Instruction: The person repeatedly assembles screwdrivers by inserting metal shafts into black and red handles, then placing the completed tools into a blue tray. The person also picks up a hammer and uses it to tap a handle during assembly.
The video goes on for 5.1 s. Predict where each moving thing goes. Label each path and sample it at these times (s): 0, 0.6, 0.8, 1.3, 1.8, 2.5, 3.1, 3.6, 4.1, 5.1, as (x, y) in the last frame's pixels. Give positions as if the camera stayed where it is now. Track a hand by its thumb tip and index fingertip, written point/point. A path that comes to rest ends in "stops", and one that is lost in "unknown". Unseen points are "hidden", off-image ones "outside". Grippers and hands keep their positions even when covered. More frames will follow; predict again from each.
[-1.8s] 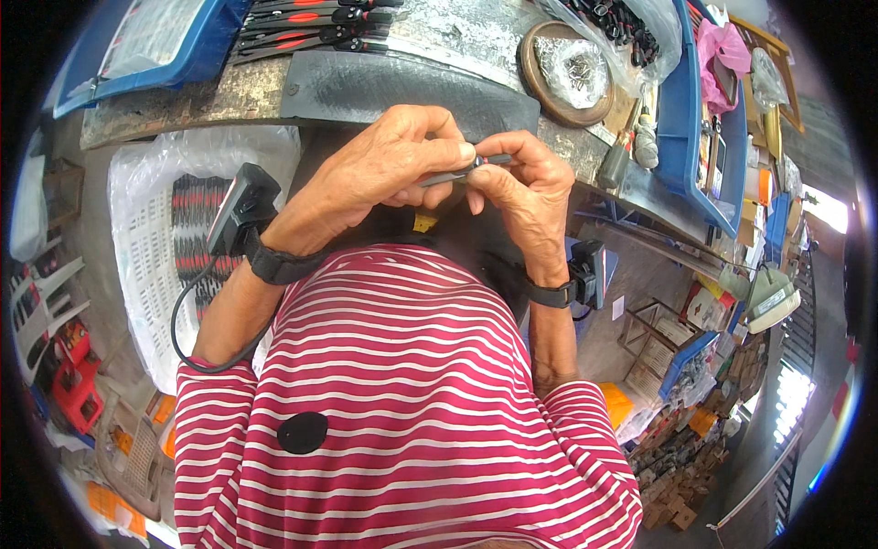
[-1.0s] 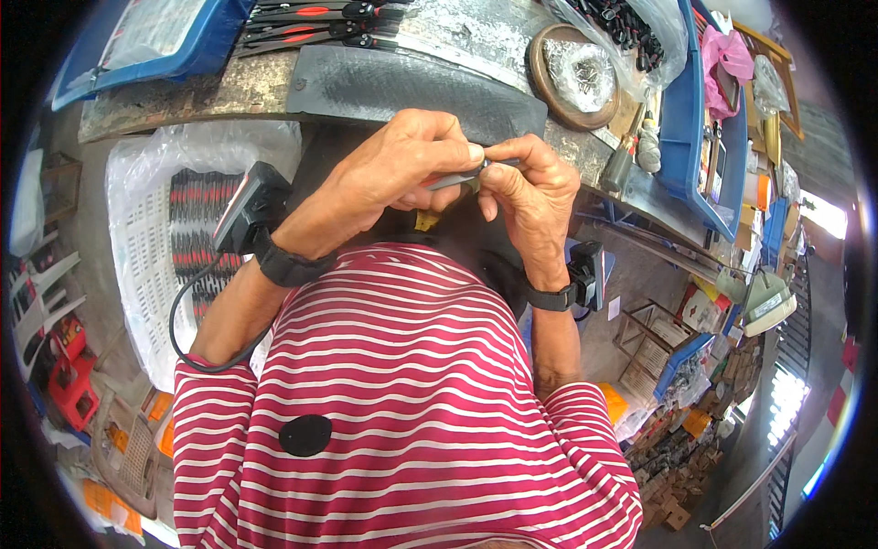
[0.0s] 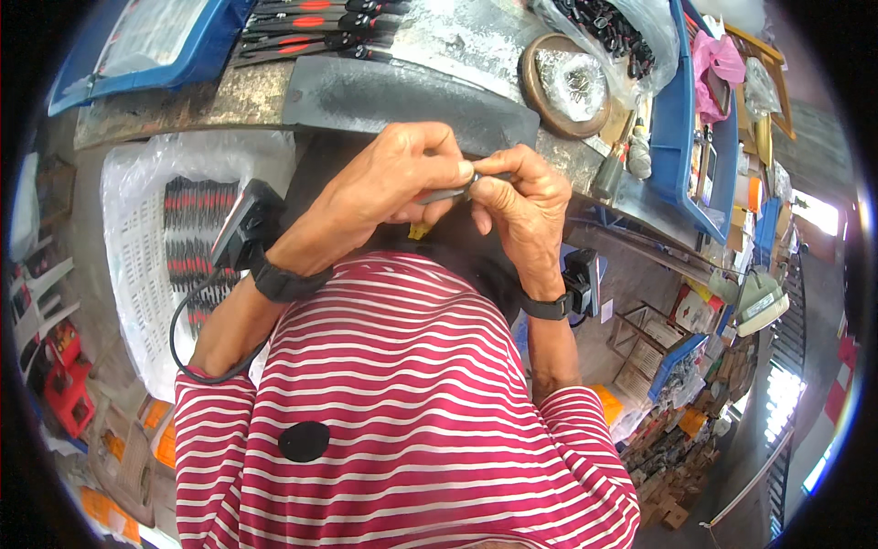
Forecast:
black and red blade assembly with black hub: (464, 187) (468, 165) (472, 164) (472, 158) (482, 136) (477, 141) (479, 143) (487, 164) stops
left hand: (472, 163)/(456, 181) (467, 158)/(455, 169) (469, 161)/(460, 166) (468, 166)/(464, 157) (479, 145)/(476, 137) (470, 152)/(469, 142) (471, 153)/(467, 142) (488, 172)/(480, 163) (488, 173)/(478, 168) (478, 164)/(466, 173)
right hand: (472, 175)/(474, 168) (587, 96)/(589, 90) (568, 94)/(572, 90) (575, 91)/(576, 94) (600, 99)/(594, 98) (496, 149)/(504, 142) (507, 146)/(505, 147) (521, 144)/(497, 142) (518, 149)/(497, 149) (497, 151)/(483, 155)

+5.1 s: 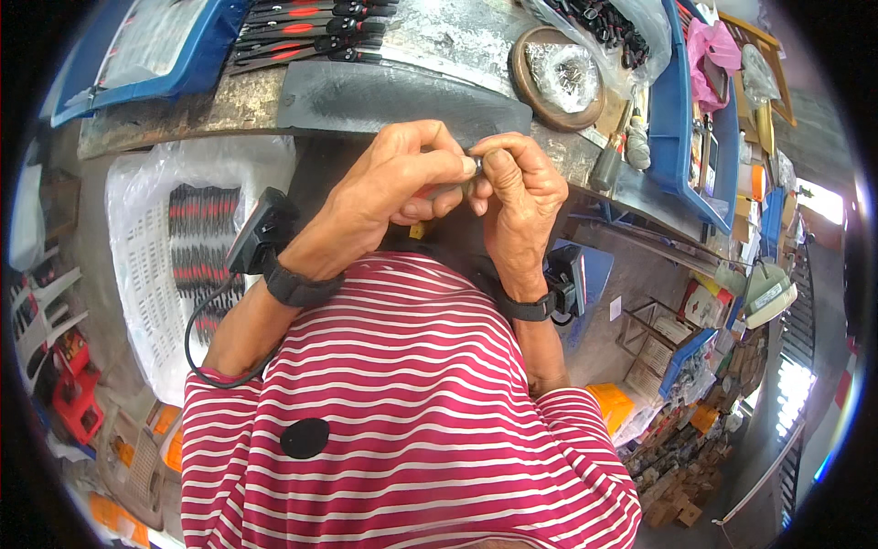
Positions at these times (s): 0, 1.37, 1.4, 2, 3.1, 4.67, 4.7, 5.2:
black and red blade assembly with black hub: (476, 163) (474, 173) (473, 173) (462, 182) (465, 187) outside outside outside
left hand: (469, 158)/(458, 168) (469, 173)/(457, 180) (468, 176)/(458, 180) (454, 187)/(451, 182) (459, 195)/(456, 175) outside outside outside
right hand: (488, 146)/(475, 150) (491, 157)/(471, 161) (492, 158)/(470, 161) (474, 174)/(467, 163) (475, 197)/(470, 171) outside outside outside

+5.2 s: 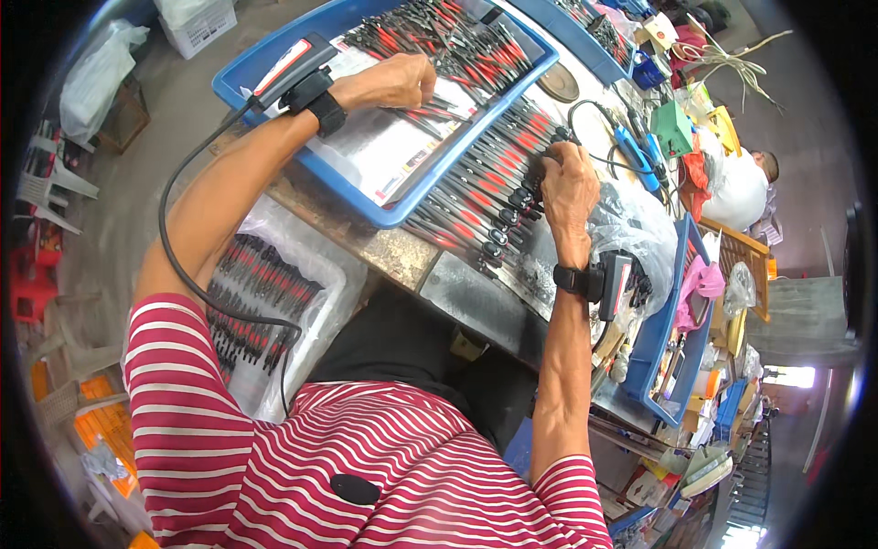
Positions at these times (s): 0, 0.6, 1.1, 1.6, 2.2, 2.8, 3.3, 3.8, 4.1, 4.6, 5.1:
thin black blade with red oval: hidden hidden (425, 78) (473, 169) (511, 293) (527, 340) (555, 363) (543, 367) (534, 357) (530, 361) (525, 369)
thin black blade with red oval: hidden hidden hidden hidden hidden hidden (615, 380) (557, 366) (564, 371) (540, 366) (529, 371)
left hand: (414, 99)/(419, 95) (403, 109)/(400, 100) (417, 79)/(408, 83) (477, 172)/(479, 153) (513, 313)/(520, 265) (536, 345)/(535, 318) (561, 350)/(554, 346) (563, 350)/(560, 342) (556, 340)/(553, 331) (549, 334)/(543, 328) (551, 335)/(543, 335)
right hand: (553, 157)/(555, 149) (593, 288)/(607, 275) (663, 387)/(666, 383) (663, 353)/(663, 352) (656, 347)/(657, 345) (657, 350)/(663, 346) (623, 380)/(622, 365) (553, 374)/(557, 356) (561, 364)/(573, 350) (538, 353)/(552, 339) (533, 353)/(552, 323)

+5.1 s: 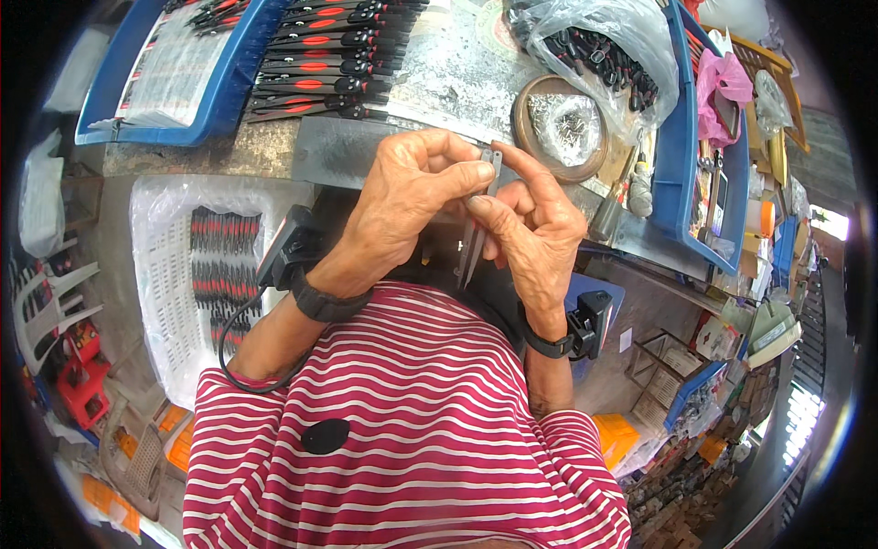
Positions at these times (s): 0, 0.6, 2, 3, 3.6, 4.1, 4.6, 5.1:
thin black blade with red oval: (466, 226) (464, 221) (514, 195) hidden (492, 212) (491, 210) hidden hidden
thin black blade with red oval: (480, 226) (474, 214) (516, 189) hidden (493, 206) (492, 203) hidden hidden
small black plastic hub with shaft: hidden hidden hidden (639, 90) (542, 204) (521, 211) (497, 216) (474, 242)
left hand: (486, 166)/(481, 169) (490, 168)/(488, 177) (508, 204)/(508, 183) (500, 262)/(503, 248) (477, 220)/(486, 197) (477, 217)/(483, 198) (482, 228)/(474, 211) (455, 253)/(459, 232)
right hand: (472, 200)/(497, 149) (495, 183)/(492, 154) (623, 80)/(621, 69) (638, 95)/(640, 88) (565, 191)/(558, 201) (547, 196)/(534, 207) (518, 205)/(510, 216) (479, 248)/(479, 239)

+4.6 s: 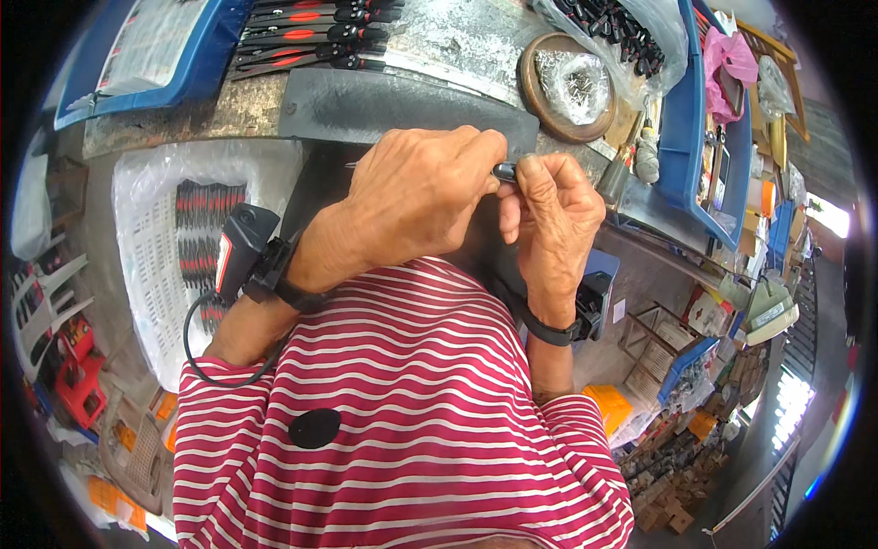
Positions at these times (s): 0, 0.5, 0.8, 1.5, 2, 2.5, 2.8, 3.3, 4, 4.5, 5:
small black plastic hub with shaft: (505, 172) (478, 201) (480, 210) (492, 198) (494, 191) (499, 188) (502, 169) (512, 159) (510, 140) (514, 113) (510, 114)
left hand: (488, 184)/(480, 166) (457, 212)/(462, 190) (459, 224)/(468, 201) (471, 205)/(481, 185) (477, 197)/(475, 184) (477, 194)/(480, 181) (483, 179)/(493, 156) (490, 172)/(494, 150) (485, 149)/(491, 131) (501, 128)/(498, 114) (499, 126)/(494, 112)
right hand: (528, 161)/(518, 172) (484, 207)/(483, 198) (484, 211)/(487, 207) (498, 199)/(499, 189) (496, 197)/(503, 186) (501, 191)/(499, 177) (588, 137)/(587, 130) (586, 103)/(585, 101) (586, 98)/(587, 101) (538, 130)/(543, 124) (510, 153)/(515, 145)

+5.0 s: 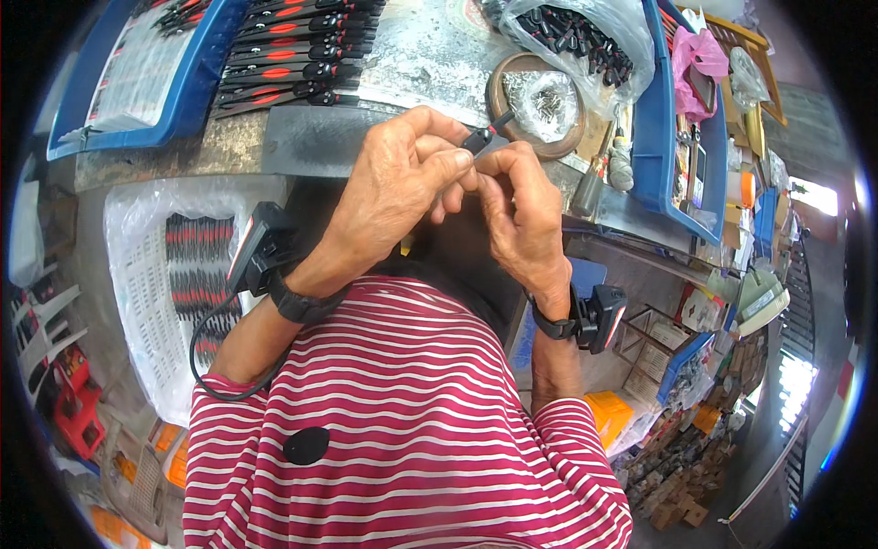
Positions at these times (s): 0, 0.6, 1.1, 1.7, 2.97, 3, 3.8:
thin black blade with red oval: hidden hidden hidden (437, 173) hidden hidden (425, 212)
thin black blade with red oval: hidden hidden hidden (437, 170) hidden hidden (425, 213)
small black plastic hub with shaft: (479, 140) (472, 147) (471, 150) (470, 157) (474, 168) (474, 169) (470, 181)
left hand: (468, 153)/(464, 139) (458, 162)/(457, 149) (452, 168)/(450, 153) (451, 172)/(451, 162) (472, 172)/(457, 179) (471, 172)/(455, 180) (465, 176)/(451, 188)
right hand: (482, 176)/(486, 169) (494, 160)/(498, 149) (489, 152)/(494, 145) (481, 154)/(495, 120) (486, 160)/(469, 158) (486, 161)/(468, 159) (482, 166)/(468, 172)

